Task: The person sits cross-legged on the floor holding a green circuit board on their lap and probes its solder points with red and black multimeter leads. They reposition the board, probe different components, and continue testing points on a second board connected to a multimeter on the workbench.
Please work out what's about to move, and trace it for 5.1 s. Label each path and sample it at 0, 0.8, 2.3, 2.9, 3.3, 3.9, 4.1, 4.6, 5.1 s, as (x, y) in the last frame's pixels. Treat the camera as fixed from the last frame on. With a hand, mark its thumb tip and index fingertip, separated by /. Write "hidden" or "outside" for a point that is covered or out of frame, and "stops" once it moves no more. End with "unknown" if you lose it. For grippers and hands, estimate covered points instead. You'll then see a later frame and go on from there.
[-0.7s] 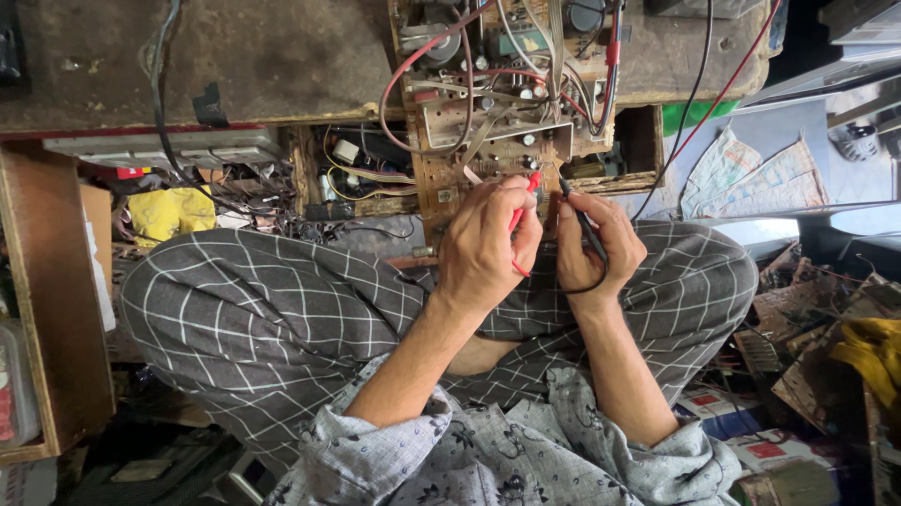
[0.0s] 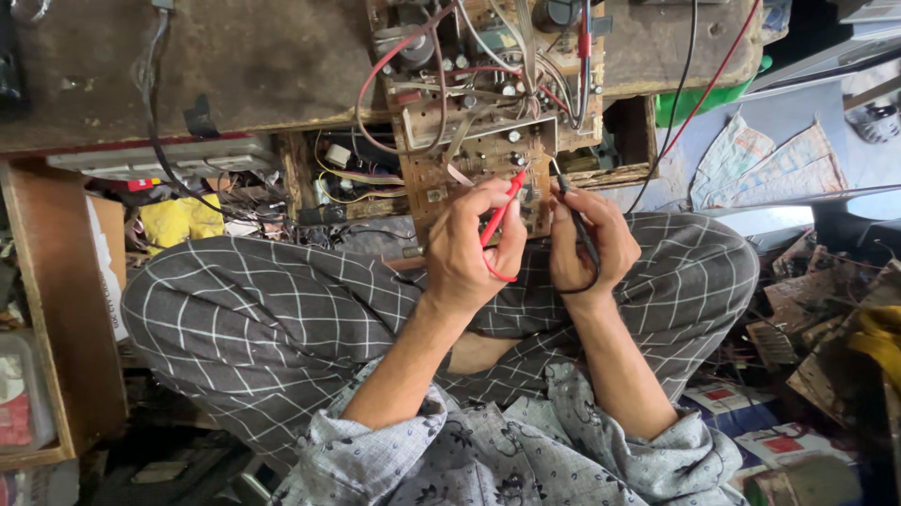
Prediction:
red multimeter probe: (500, 214) (500, 212) (524, 206) (522, 206) (521, 206) (521, 205) (522, 205) (522, 204) (506, 210)
left hand: (514, 202)/(498, 192) (516, 209)/(492, 206) (521, 216)/(529, 216) (517, 221)/(527, 216) (514, 223)/(526, 215) (517, 223)/(525, 216) (517, 225)/(526, 217) (516, 225)/(526, 216) (515, 204)/(508, 205)
right hand: (563, 200)/(574, 194) (566, 212)/(577, 206) (567, 212)/(577, 211) (572, 196)/(588, 193) (565, 197)/(591, 194) (559, 196)/(581, 194) (558, 196)/(580, 194) (556, 196)/(577, 195) (569, 210)/(592, 211)

